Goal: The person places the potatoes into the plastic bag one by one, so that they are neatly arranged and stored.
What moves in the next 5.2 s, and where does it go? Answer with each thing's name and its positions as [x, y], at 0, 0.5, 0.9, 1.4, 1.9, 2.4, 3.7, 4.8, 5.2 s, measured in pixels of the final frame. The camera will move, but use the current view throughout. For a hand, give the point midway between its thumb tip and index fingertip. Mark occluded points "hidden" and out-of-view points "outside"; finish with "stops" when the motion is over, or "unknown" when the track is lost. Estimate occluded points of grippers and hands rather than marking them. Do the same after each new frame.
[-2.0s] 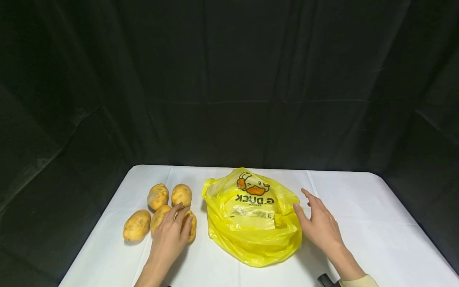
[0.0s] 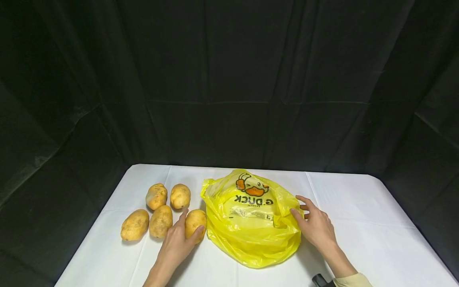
yellow potato: [196, 226] [195, 224] [198, 217] [209, 216] [217, 213] [223, 210] [245, 207] [256, 200] [258, 198]
left hand: [205, 213] [205, 213] [207, 207] [215, 203] [223, 201] [228, 198] [250, 196] [261, 189] [263, 187]

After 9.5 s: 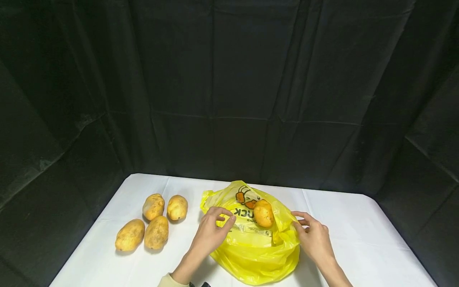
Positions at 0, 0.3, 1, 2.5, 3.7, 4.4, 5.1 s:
brownish potato: [156, 233] [156, 233] [156, 233] [158, 231] [163, 233] [164, 234] [167, 227]
left hand: [243, 213] [236, 215] [217, 216] [178, 220] stops

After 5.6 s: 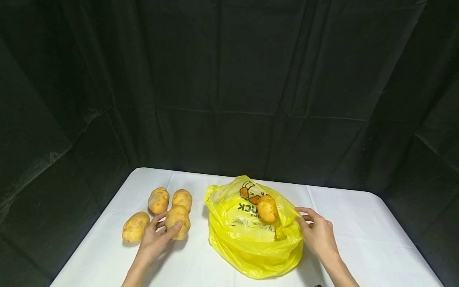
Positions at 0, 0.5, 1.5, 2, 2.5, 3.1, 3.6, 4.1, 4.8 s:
brownish potato: [178, 222] [180, 222] [187, 222] [192, 223] [197, 222] [204, 220] [211, 217] [218, 214] [229, 211]
left hand: [186, 213] [188, 212] [195, 213] [199, 213] [204, 212] [211, 210] [218, 207] [224, 204] [234, 201]

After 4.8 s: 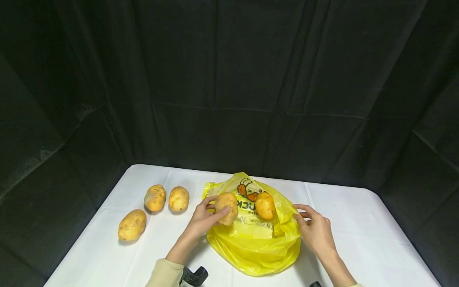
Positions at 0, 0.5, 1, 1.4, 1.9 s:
brownish potato: [227, 209] [232, 210] [237, 207] [238, 205] [241, 202]
left hand: [232, 198] [237, 200] [243, 198] [244, 195] [248, 192]

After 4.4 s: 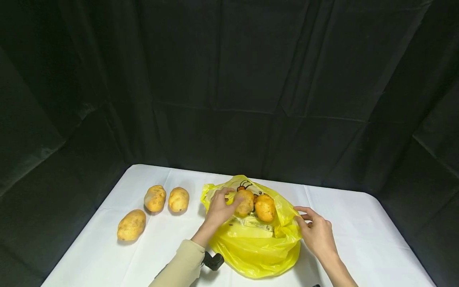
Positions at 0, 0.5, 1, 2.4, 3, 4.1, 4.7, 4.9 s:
yellow potato: [179, 200] [179, 200] [179, 200] [180, 200] [181, 199] [187, 196] [195, 194] [197, 193]
left hand: [246, 191] [233, 188] [215, 190] [190, 190] [191, 190] [195, 190] [203, 186] [205, 185]

